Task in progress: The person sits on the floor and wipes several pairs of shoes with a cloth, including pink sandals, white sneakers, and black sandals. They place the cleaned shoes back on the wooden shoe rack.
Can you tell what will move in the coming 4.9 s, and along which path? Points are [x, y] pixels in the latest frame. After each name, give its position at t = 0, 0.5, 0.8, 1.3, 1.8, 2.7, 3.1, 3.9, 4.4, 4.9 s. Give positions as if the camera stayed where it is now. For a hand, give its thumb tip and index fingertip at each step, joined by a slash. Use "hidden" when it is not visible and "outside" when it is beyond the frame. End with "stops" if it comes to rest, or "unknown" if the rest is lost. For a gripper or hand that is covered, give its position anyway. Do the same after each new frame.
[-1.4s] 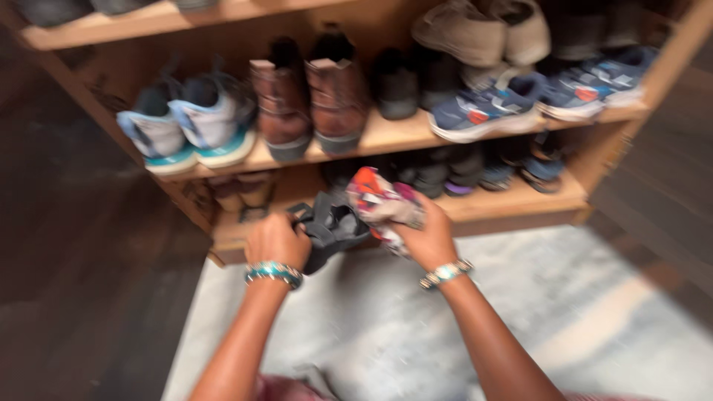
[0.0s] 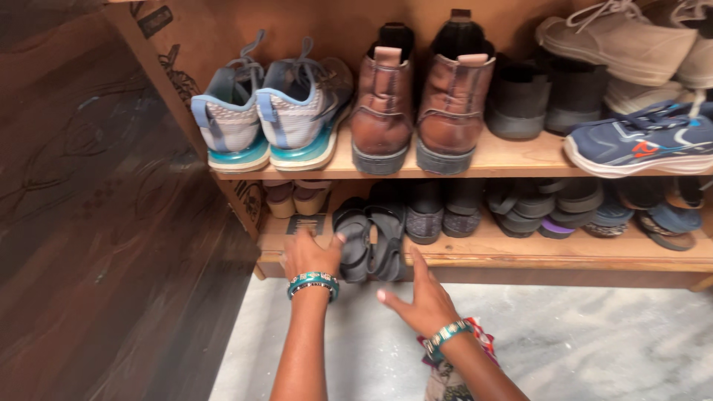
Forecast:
black strappy sandal: [352, 242] [341, 222] [337, 217] [333, 208] [337, 214] [333, 228] [335, 213] [342, 211] [344, 208] [333, 211]
black strappy sandal: [385, 242] [382, 225] [374, 220] [364, 211] [368, 218] [380, 242] [368, 221] [373, 214] stops
left hand: [343, 238]/[318, 241] [333, 242]/[327, 232] [327, 226]/[321, 213] [340, 215]/[326, 210] [337, 223]/[327, 221] [325, 249]/[321, 232] [331, 222]/[331, 219] [354, 225]/[338, 196] [355, 222]/[346, 215] [336, 216]/[326, 216]
right hand: [381, 297]/[417, 248] [383, 247]/[391, 235] [373, 240]/[386, 223] [362, 228]/[382, 211] [368, 237]/[383, 216] [387, 263]/[395, 246] [371, 238]/[383, 223] [366, 230]/[386, 214] [368, 233]/[375, 217] [367, 239]/[372, 227]

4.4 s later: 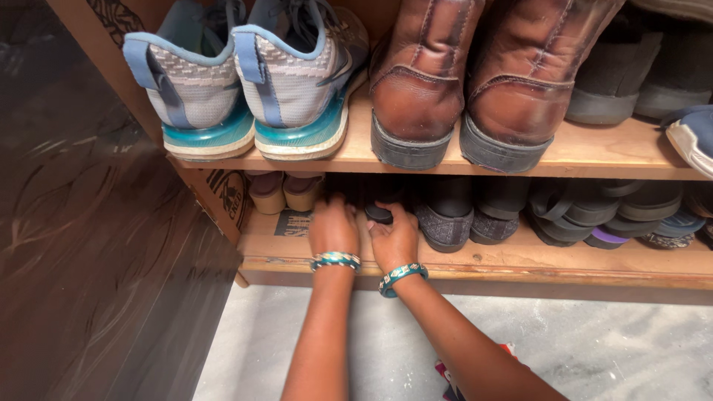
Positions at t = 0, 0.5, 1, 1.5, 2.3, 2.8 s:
black strappy sandal: [343, 192] [329, 197] [339, 199] [335, 194] [335, 194] [343, 199]
left hand: [353, 209]/[342, 199] [330, 202]/[317, 201] [337, 217]/[319, 180] [311, 209]/[297, 191] [304, 208]/[273, 182] [349, 219]/[338, 191]
right hand: [370, 223]/[379, 202] [371, 233]/[377, 218] [361, 233]/[378, 202] [349, 236]/[348, 206] [351, 231]/[365, 187] [358, 227]/[373, 192]

